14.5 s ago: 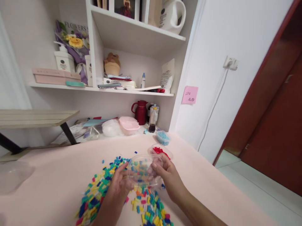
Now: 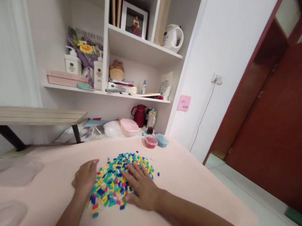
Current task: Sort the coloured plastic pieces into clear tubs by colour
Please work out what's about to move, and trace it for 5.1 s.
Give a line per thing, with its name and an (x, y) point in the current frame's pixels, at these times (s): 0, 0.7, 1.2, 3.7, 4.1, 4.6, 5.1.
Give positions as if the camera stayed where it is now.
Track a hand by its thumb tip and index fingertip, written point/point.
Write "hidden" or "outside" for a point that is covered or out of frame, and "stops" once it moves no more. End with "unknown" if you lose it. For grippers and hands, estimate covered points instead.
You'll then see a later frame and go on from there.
empty clear tub: (12, 213) (12, 213) hidden (72, 185) (129, 164) (164, 153) (156, 157)
right hand: (125, 205)/(122, 174) (153, 163)/(153, 156) (133, 157)/(131, 148) (156, 152)/(150, 157) (149, 168)/(139, 155) (164, 154)/(163, 153) (162, 156)/(161, 151)

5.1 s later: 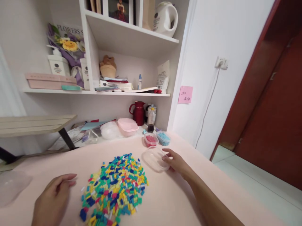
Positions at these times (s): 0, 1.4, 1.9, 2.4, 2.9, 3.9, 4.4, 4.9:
empty clear tub: (157, 158) (151, 158) stops
left hand: (68, 180)/(74, 177) (79, 183)/(84, 182) (81, 182)/(86, 182) (101, 197)/(113, 194) (77, 186)/(87, 177) (74, 183)/(82, 172) (91, 203)/(92, 185) (90, 166)/(94, 158)
right hand: (163, 157)/(163, 150) (156, 167)/(159, 163) (155, 163)/(151, 153) (142, 186)/(151, 196) (141, 188)/(153, 191) (136, 184)/(133, 166) (131, 196)/(130, 172) (146, 168)/(136, 167)

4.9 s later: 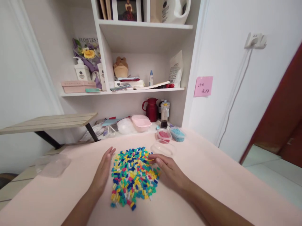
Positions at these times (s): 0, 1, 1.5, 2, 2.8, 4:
left hand: (110, 154)/(112, 148) (110, 159)/(112, 158) (111, 161)/(114, 158) (112, 162)/(115, 160) stops
right hand: (157, 159)/(148, 158) (157, 176)/(155, 180) (162, 171)/(154, 164) (162, 175)/(155, 169) (162, 176)/(157, 173) (167, 171)/(161, 170)

